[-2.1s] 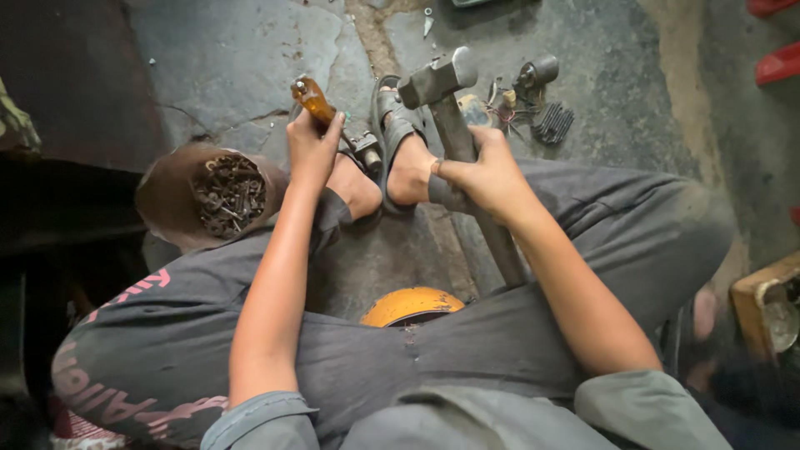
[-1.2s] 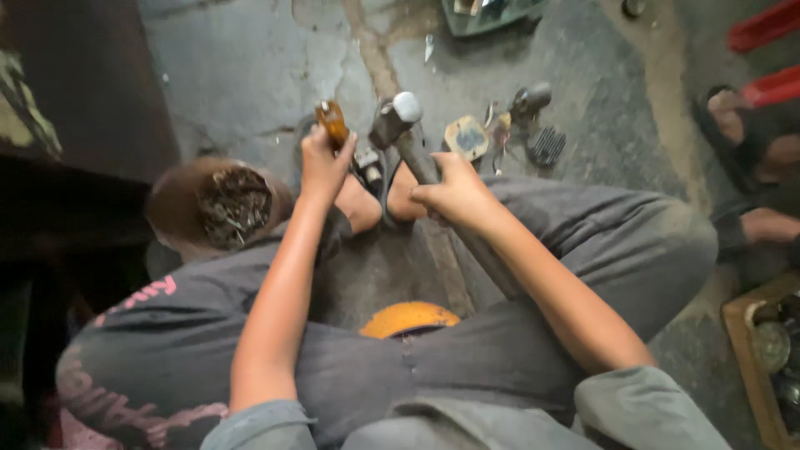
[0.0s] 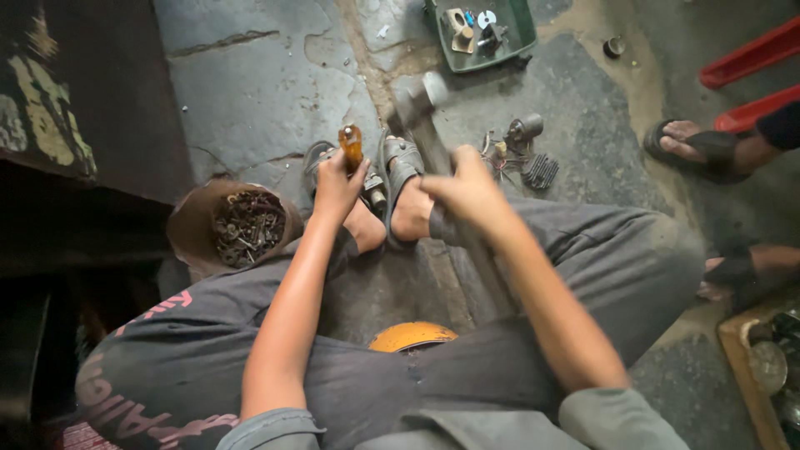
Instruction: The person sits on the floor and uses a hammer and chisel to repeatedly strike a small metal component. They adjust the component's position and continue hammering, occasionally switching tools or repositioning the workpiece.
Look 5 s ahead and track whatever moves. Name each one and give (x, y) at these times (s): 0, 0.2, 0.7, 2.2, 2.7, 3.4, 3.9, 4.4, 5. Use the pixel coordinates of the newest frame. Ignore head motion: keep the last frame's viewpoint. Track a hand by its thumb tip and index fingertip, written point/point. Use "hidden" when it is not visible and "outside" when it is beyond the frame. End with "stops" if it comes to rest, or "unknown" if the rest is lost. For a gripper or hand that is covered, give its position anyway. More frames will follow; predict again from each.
steel-headed hammer: (438, 160) (452, 68) (437, 187) (434, 219) (410, 139) (479, 255) (460, 258) (471, 246) (486, 124)
amber-handled screwdriver (chisel): (354, 160) (355, 164) (369, 161) (368, 164) (365, 163) (351, 159) (368, 157) (377, 154) (384, 156)
left hand: (366, 162)/(354, 160) (370, 166)/(359, 162) (380, 164)/(370, 158) (379, 165)/(367, 162) (376, 163)/(364, 159) (361, 161)/(350, 158) (371, 160)/(365, 156) (384, 158)/(374, 163) (394, 156)/(384, 152)
right hand: (419, 182)/(428, 168) (424, 120)/(448, 98) (442, 217)/(450, 198) (431, 239)/(437, 228) (406, 153)/(411, 126) (455, 249)/(462, 240) (436, 255)/(443, 250) (468, 246)/(452, 228) (465, 212)/(488, 209)

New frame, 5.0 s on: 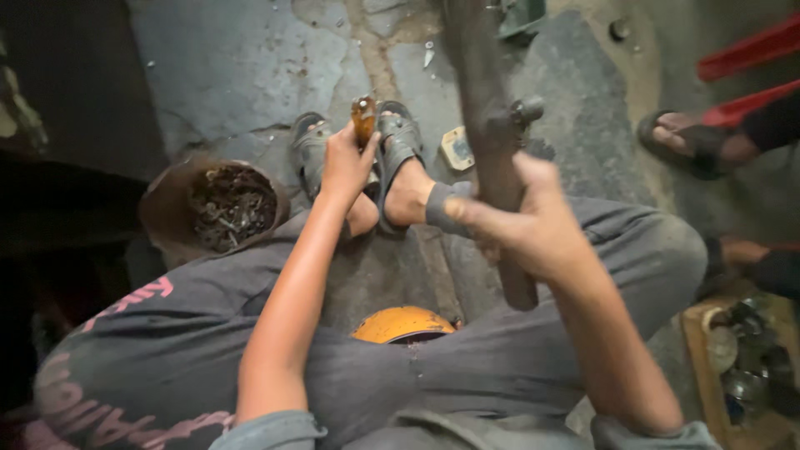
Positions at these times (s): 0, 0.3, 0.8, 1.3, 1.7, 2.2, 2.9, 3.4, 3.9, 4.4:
steel-headed hammer: (484, 112) (411, 167) (451, 132) (419, 178) (422, 229) (387, 221) (304, 204) (312, 194) (371, 161) (321, 132)
amber-handled screwdriver (chisel): (365, 135) (363, 140) (346, 130) (360, 133) (354, 139) (362, 138) (369, 143) (331, 120) (309, 129) (321, 133)
left hand: (377, 133)/(366, 128) (382, 134)/(372, 120) (368, 129)/(356, 126) (378, 133)/(365, 127) (362, 140)/(342, 129) (407, 221)/(394, 213) (312, 195)/(319, 193) (325, 169)/(289, 136) (385, 145)/(378, 102) (339, 94)/(312, 77)
right hand: (454, 212)/(479, 209) (409, 230)/(429, 226) (440, 198)/(464, 197) (416, 245)/(428, 236) (408, 273)/(420, 268) (394, 280)/(404, 248) (373, 209)/(382, 192) (317, 123)/(324, 112) (318, 113)/(321, 106) (317, 130)/(326, 122)

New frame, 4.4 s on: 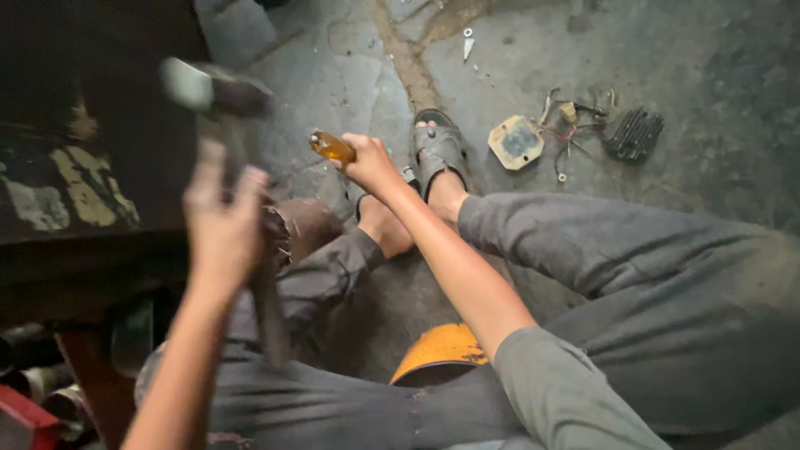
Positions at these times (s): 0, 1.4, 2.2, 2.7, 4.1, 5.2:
steel-headed hammer: (240, 188) (314, 153) (290, 166) (318, 156) (259, 133) (291, 165)
amber-handled screwdriver (chisel): (345, 154) (406, 128) (390, 138) hidden (381, 142) (380, 142)
left hand: (241, 143)/(222, 128) (333, 160)/(276, 98) (312, 140)/(263, 70) (344, 162)/(309, 104) (276, 148)/(236, 99) (318, 160)/(292, 92)
right hand: (333, 155)/(343, 143) (370, 129)/(386, 134) (355, 136)/(376, 136) (352, 149)/(359, 134) (370, 147)/(365, 124) (368, 147)/(358, 109)

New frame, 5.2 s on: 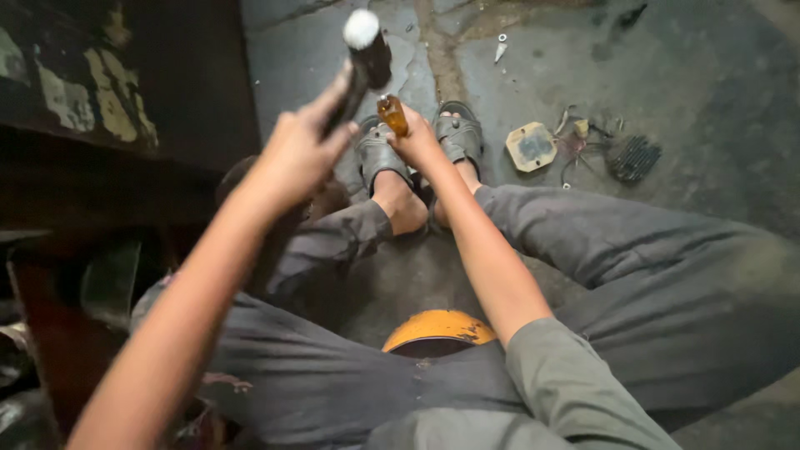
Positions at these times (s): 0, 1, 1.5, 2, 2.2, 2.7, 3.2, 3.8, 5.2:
steel-headed hammer: (331, 125) (287, 94) (345, 128) (357, 132) (342, 115) (399, 152) (328, 161) (408, 179) (472, 128)
amber-handled screwdriver (chisel): (399, 126) (403, 124) (421, 119) (400, 122) (392, 127) (387, 113) (397, 123) (397, 123) (405, 120)
left hand: (359, 125)/(348, 54) (330, 86)/(315, 44) (368, 134)/(364, 102) (377, 142)/(387, 93) (353, 128)/(353, 97) (403, 167)/(384, 121) (336, 147)/(340, 141) (415, 159)/(415, 143) (413, 137)/(382, 121)
right hand: (385, 130)/(382, 91) (378, 126)/(382, 110) (391, 118)/(407, 100) (378, 134)/(376, 112) (375, 130)/(379, 108) (371, 114)/(376, 105) (392, 222)/(394, 201) (404, 266)/(416, 248) (460, 231)/(469, 210)

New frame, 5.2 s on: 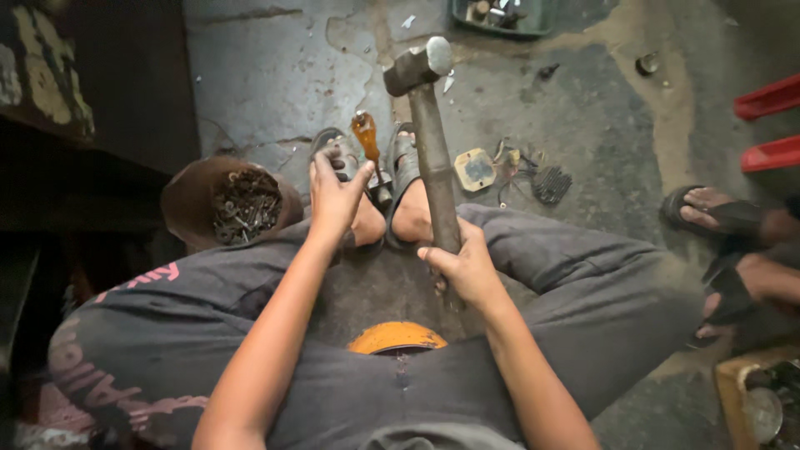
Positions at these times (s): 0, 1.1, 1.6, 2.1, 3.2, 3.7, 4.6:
steel-headed hammer: (434, 162) (535, 89) (465, 213) (445, 211) (478, 144) (418, 174) (450, 217)
left hand: (372, 165)/(340, 148) (395, 138)/(383, 114) (378, 167)/(370, 159) (463, 220)/(464, 213) (494, 130)/(491, 127) (430, 212)/(420, 196) (387, 123)/(377, 133)
right hand: (422, 252)/(430, 233) (467, 204)/(493, 196) (452, 306)/(465, 298) (437, 291)/(443, 269) (445, 239)/(461, 184) (404, 294)/(423, 258) (426, 299)/(437, 292)

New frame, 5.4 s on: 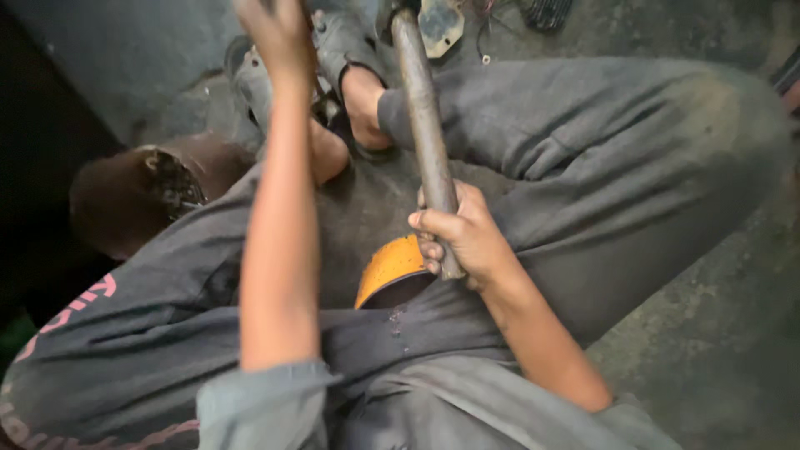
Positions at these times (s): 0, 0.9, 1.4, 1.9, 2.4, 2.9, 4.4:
steel-headed hammer: (425, 119) (426, 100) (414, 113) (425, 120) (427, 108) (372, 124) (385, 81)
amber-handled screwdriver (chisel): hidden (264, 11) (313, 138) (358, 183) (285, 70) (124, 94) (207, 312)
right hand: (414, 216)/(425, 202) (417, 207)/(427, 194) (403, 218)/(415, 208) (408, 205)/(417, 199) (409, 183)/(418, 179) (377, 175)/(387, 166) (396, 165)/(405, 164)

